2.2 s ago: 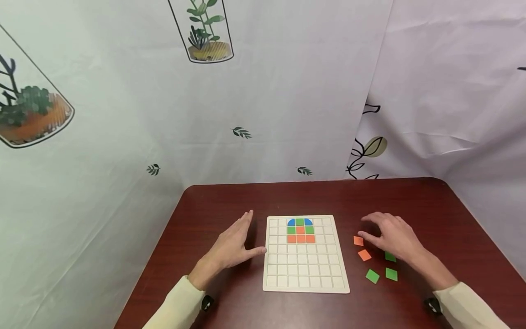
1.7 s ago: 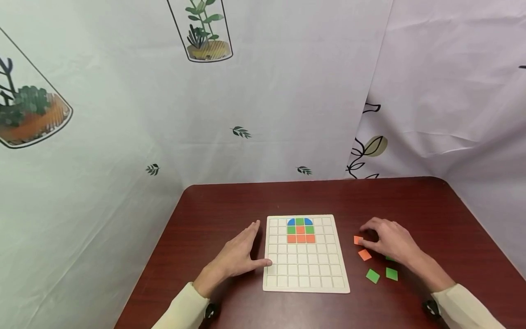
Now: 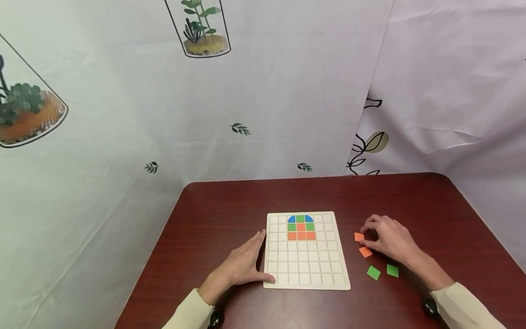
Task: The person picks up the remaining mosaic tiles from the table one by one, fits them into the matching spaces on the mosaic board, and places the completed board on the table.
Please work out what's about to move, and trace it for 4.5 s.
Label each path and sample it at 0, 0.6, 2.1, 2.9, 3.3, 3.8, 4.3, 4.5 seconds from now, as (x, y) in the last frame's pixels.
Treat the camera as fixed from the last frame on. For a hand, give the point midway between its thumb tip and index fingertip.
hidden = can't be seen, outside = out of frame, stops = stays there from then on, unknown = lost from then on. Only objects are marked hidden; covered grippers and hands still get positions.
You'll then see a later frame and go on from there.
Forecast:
orange square tile: (359, 237) (360, 236) (346, 228) (328, 229) (317, 233) (308, 238) (303, 242) (302, 243)
right hand: (362, 243) (362, 241) (347, 231) (328, 233) (317, 237) (307, 243) (302, 246) (301, 247)

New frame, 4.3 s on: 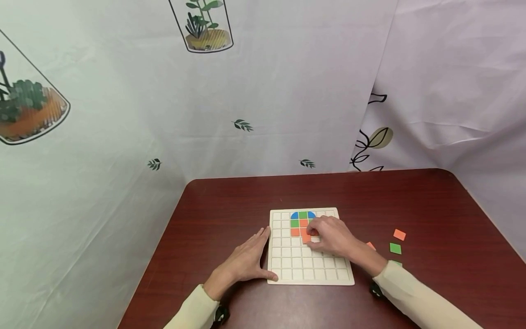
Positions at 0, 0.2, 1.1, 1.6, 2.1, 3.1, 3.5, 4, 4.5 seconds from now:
right hand: (306, 243) (305, 244) (305, 245) (304, 244) (303, 245) (317, 220) (336, 206) (358, 203) (384, 207)

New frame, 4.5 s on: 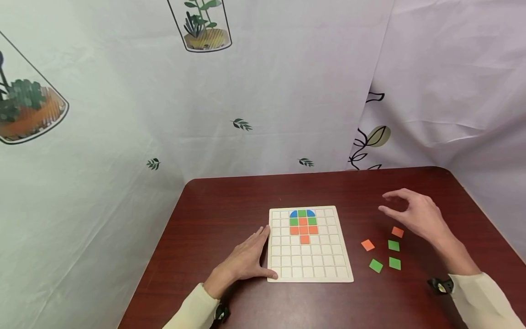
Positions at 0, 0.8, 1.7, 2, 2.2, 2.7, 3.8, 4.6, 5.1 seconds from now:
orange square tile: (398, 232) (398, 232) (398, 230) (397, 229) (397, 230) (399, 225) (383, 217) (336, 226) (322, 231)
right hand: (383, 205) (396, 227) (400, 235) (400, 235) (401, 234) (404, 230) (384, 220) (336, 230) (320, 236)

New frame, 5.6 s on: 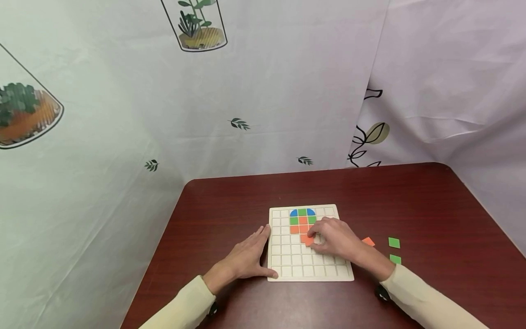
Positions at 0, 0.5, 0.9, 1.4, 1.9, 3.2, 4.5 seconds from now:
right hand: (308, 246) (307, 250) (306, 251) (304, 253) (304, 252) (357, 226) (369, 243)

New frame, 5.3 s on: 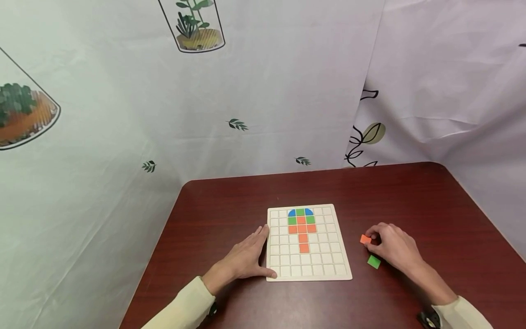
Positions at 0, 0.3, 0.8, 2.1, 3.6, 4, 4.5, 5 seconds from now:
orange square tile: (366, 239) (365, 240) (367, 237) (367, 227) (353, 216) (345, 217) (335, 222) (326, 227)
right hand: (367, 245) (367, 245) (369, 243) (368, 231) (354, 219) (346, 220) (336, 226) (327, 231)

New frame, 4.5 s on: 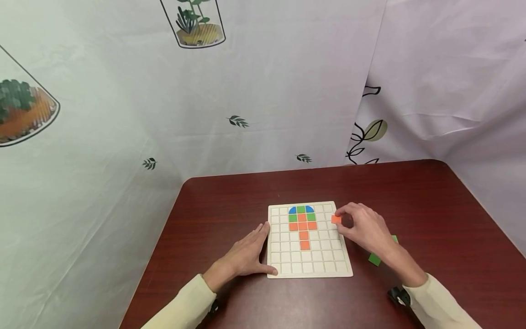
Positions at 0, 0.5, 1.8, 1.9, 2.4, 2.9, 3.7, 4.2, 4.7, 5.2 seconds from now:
orange square tile: (336, 219) (327, 224) (312, 246) (311, 247) (308, 251) (307, 255) stops
right hand: (337, 223) (328, 229) (310, 251) (309, 253) (307, 256) (308, 257) (307, 259) (307, 258) (308, 248) (332, 227)

